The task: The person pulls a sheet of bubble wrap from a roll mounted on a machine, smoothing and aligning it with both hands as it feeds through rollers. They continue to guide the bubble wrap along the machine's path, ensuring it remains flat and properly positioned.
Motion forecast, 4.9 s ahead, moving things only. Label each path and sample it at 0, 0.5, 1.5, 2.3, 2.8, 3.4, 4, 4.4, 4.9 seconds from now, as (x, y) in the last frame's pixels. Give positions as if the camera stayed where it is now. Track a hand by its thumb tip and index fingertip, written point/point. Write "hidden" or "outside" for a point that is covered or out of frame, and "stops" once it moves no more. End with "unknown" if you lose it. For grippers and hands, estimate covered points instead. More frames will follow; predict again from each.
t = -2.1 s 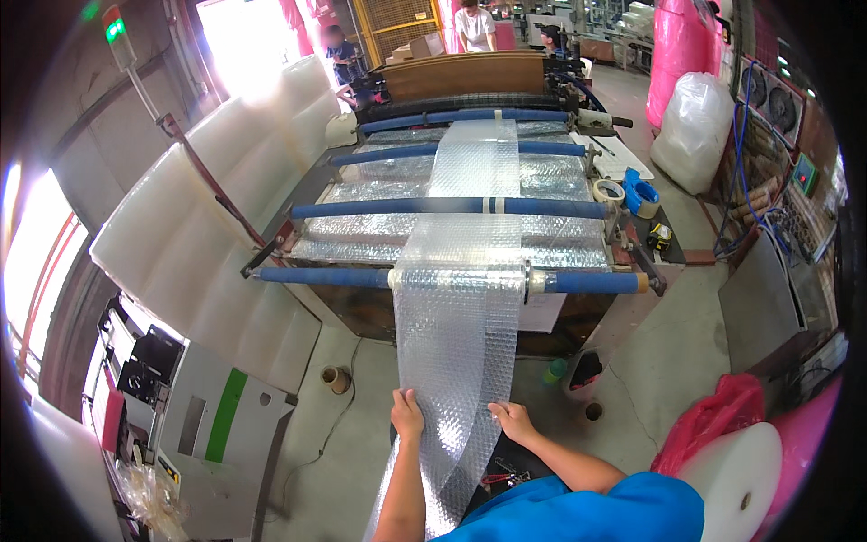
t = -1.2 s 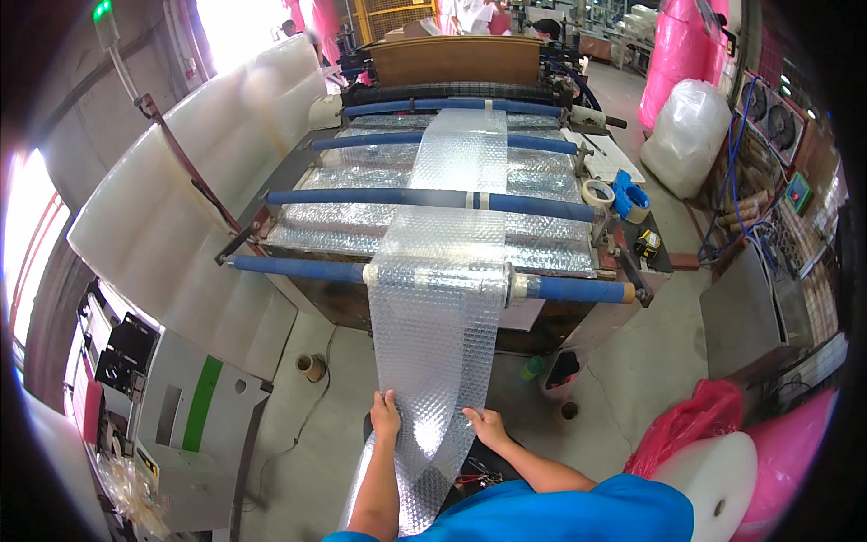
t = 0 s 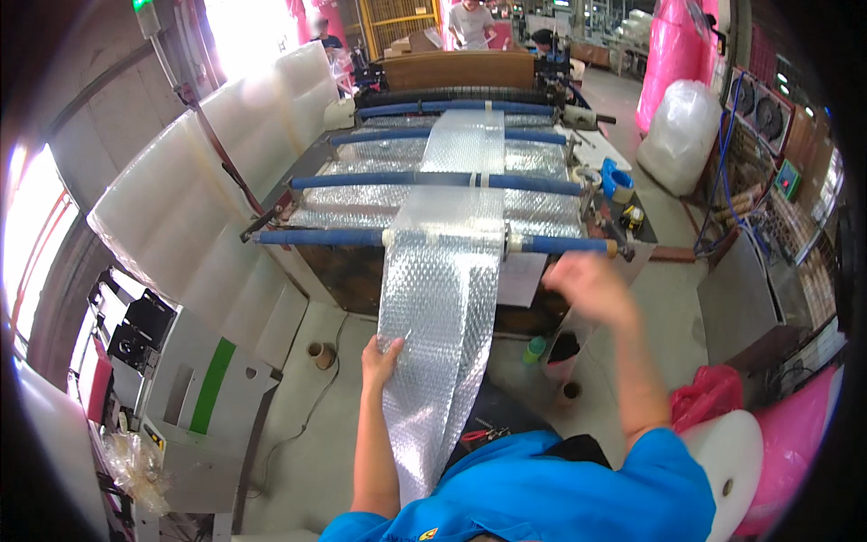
clear bubble wrap sheet: (439, 291) (441, 291) (444, 283) (440, 285) (443, 283) (431, 313) (444, 274) stops
left hand: (399, 342)/(388, 342) (402, 340)/(394, 343) (406, 347)/(397, 345) (405, 271)/(388, 280) (394, 348)/(380, 354) (377, 335)/(373, 336) (412, 331)/(396, 333) (415, 330)/(401, 330) (411, 311)/(400, 312)
right hand: (550, 280)/(558, 286) (777, 366)/(814, 369) (673, 186)/(700, 171) (524, 266)/(518, 249) (466, 360)/(466, 374) (471, 354)/(472, 377) (474, 342)/(477, 356) (473, 342)/(474, 354) (474, 329)/(475, 341)

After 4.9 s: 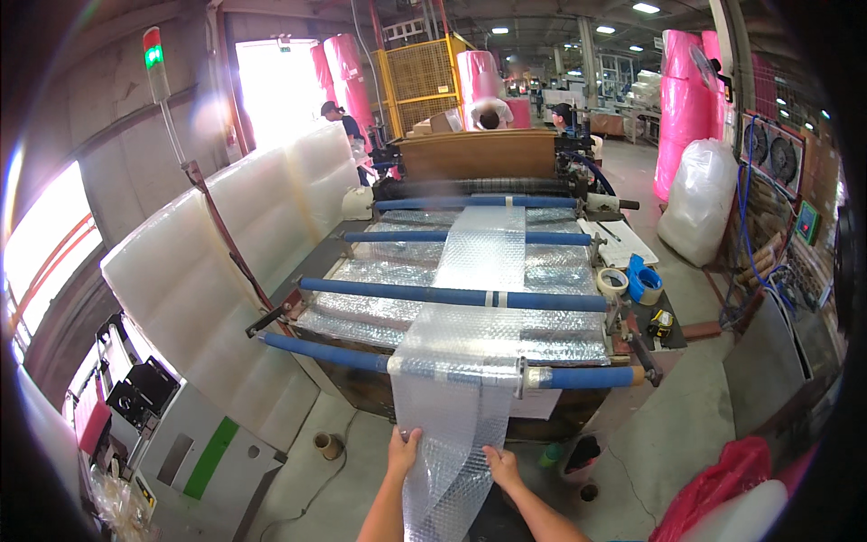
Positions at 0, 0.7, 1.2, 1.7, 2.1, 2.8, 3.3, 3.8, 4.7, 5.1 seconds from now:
clear bubble wrap sheet: (455, 389) (452, 393) (437, 438) (450, 412) (452, 407) (450, 396) (449, 394) (445, 406) (450, 405) (456, 406)
left hand: (419, 430)/(408, 427) (413, 458)/(388, 449) (360, 459)/(349, 466) (392, 458)/(386, 464) (402, 454)/(396, 455) (408, 443)/(406, 447) (400, 382)/(385, 388) (396, 472)/(377, 467) (415, 454)/(401, 456) (416, 452)/(410, 452)
right hand: (484, 449)/(485, 459) (468, 472)/(471, 478) (467, 498)/(465, 516) (474, 482)/(477, 494) (478, 478)/(479, 485) (480, 466)/(483, 478) (489, 397)/(492, 413) (465, 492)/(467, 503) (480, 465)/(487, 477) (484, 464)/(492, 475)

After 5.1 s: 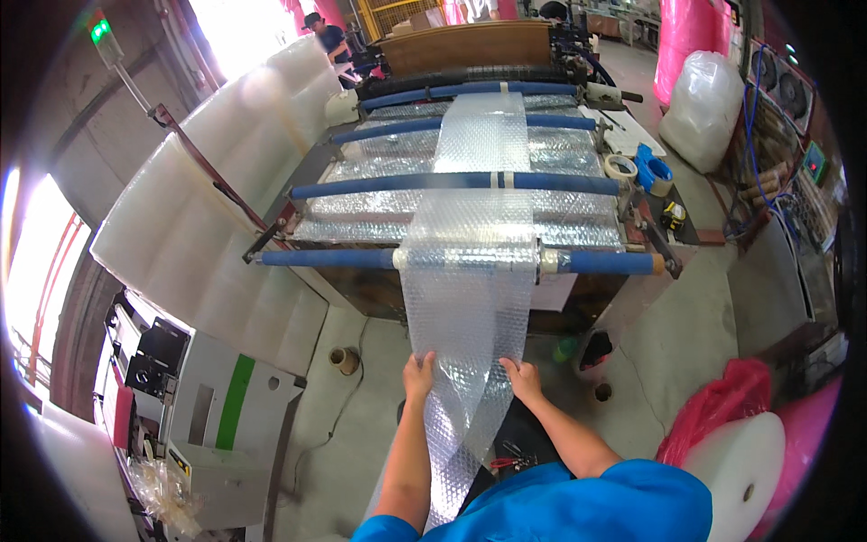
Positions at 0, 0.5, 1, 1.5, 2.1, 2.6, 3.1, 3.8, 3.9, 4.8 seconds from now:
clear bubble wrap sheet: (467, 301) (464, 301) (462, 313) (455, 323) (471, 314) (465, 289) (464, 294) (464, 280) (470, 286) (462, 293)
left hand: (432, 354)/(425, 355) (432, 356)/(422, 353) (425, 293)/(405, 292) (411, 386)/(390, 384) (416, 372)/(408, 375) (428, 352)/(420, 357) (427, 354)/(420, 356) (420, 315)/(413, 318) (422, 301)/(412, 306) (431, 364)/(411, 364)
right hand: (502, 361)/(510, 373) (501, 365)/(509, 376) (507, 292)/(510, 310) (498, 382)/(499, 399) (504, 366)/(512, 384) (504, 353)/(504, 363) (503, 354)/(504, 364) (508, 310)/(513, 322) (512, 294)/(513, 305) (499, 351)/(500, 361)

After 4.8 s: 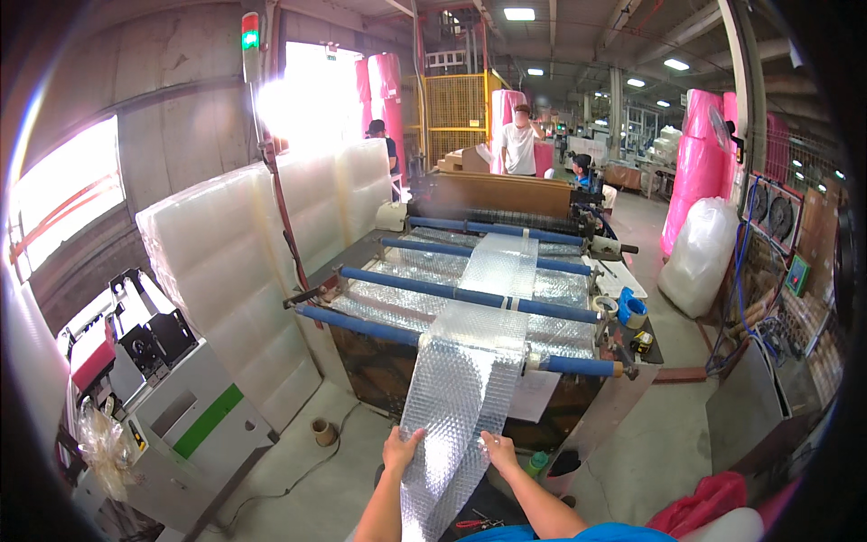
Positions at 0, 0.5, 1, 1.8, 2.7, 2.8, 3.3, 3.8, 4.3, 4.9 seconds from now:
clear bubble wrap sheet: (463, 382) (463, 377) (469, 378) (460, 385) (460, 397) (462, 393) (457, 399) (460, 400) (463, 381) (461, 369)
left hand: (424, 432)/(405, 432) (422, 431)/(405, 433) (425, 431)/(409, 433) (426, 409)/(413, 409) (419, 436)/(393, 428) (418, 435)/(394, 427) (407, 428)/(396, 427) (421, 441)/(405, 433) (429, 437)/(414, 430) (433, 388)/(419, 380)
right hand: (483, 434)/(482, 444) (483, 433)/(483, 442) (485, 436)/(485, 448) (491, 418)/(490, 431) (476, 444)/(477, 455) (477, 442)/(478, 454) (484, 438)/(482, 449) (483, 444)/(482, 458) (482, 441)/(481, 453) (489, 398)/(489, 406)

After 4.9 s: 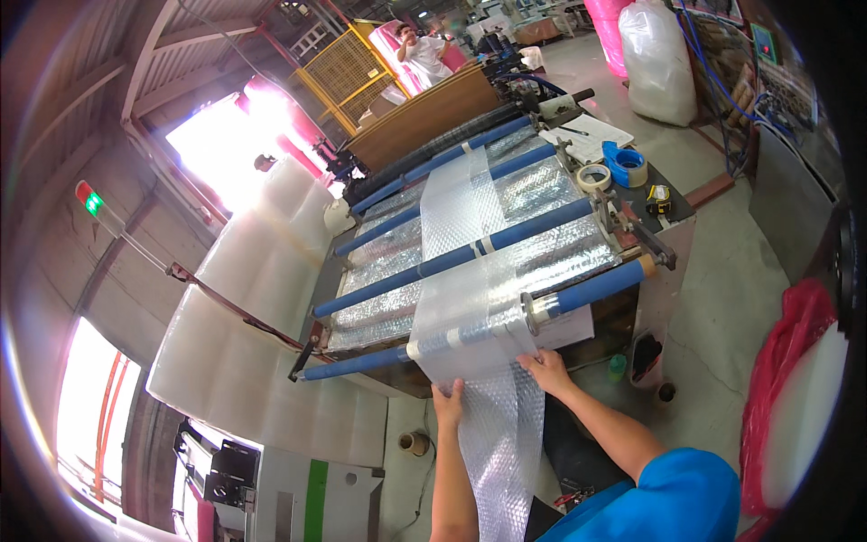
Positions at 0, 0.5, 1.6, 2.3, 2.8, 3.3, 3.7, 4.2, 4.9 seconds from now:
clear bubble wrap sheet: (477, 346) (479, 353) (467, 380) (497, 373) (499, 349) (469, 335) (468, 356) (498, 374) (501, 374)
left hand: (461, 381)/(445, 378) (464, 393)/(443, 397) (459, 459)/(446, 459) (466, 437)/(472, 446) (462, 404)/(470, 411) (445, 398)/(438, 400) (426, 446)/(417, 446) (461, 433)/(462, 436) (469, 425)/(468, 432)
right hand: (521, 361)/(527, 366) (523, 400)/(530, 402) (522, 431)/(522, 428) (540, 413)/(550, 422) (541, 378)/(541, 380) (504, 372)/(516, 373) (505, 440)/(520, 451) (537, 415)/(549, 424) (541, 405)/(553, 413)

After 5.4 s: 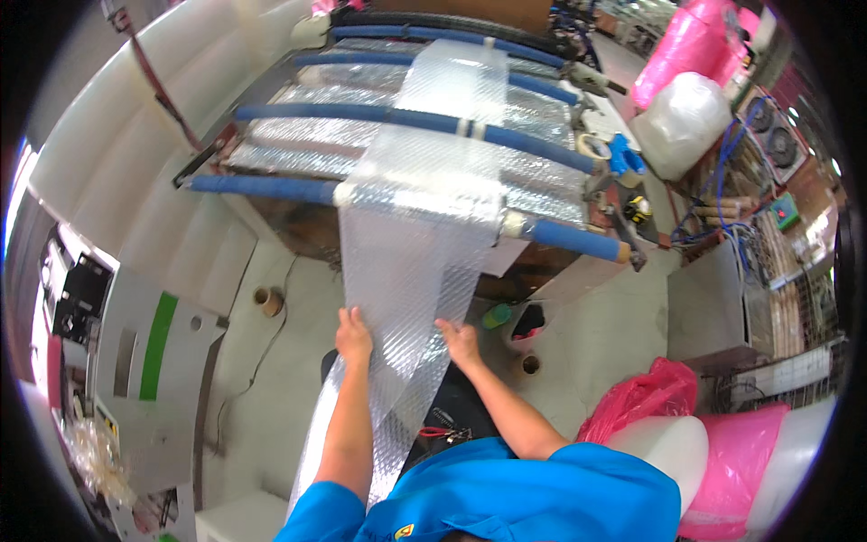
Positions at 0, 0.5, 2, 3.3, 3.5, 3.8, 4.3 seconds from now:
clear bubble wrap sheet: (413, 257) (407, 259) (405, 244) (411, 243) (412, 256) (405, 263) (398, 282)
left hand: (354, 310)/(349, 316) (351, 243)/(340, 244) (360, 294)/(345, 286) (346, 271)/(345, 277) (349, 231)/(347, 245) (361, 275)/(345, 278) (358, 332)/(328, 324)
right hand: (438, 324)/(444, 338) (453, 256)/(456, 275) (491, 196)/(501, 188) (444, 336)/(437, 340) (458, 294)/(450, 298) (460, 291)/(457, 299) (446, 347)/(441, 361)

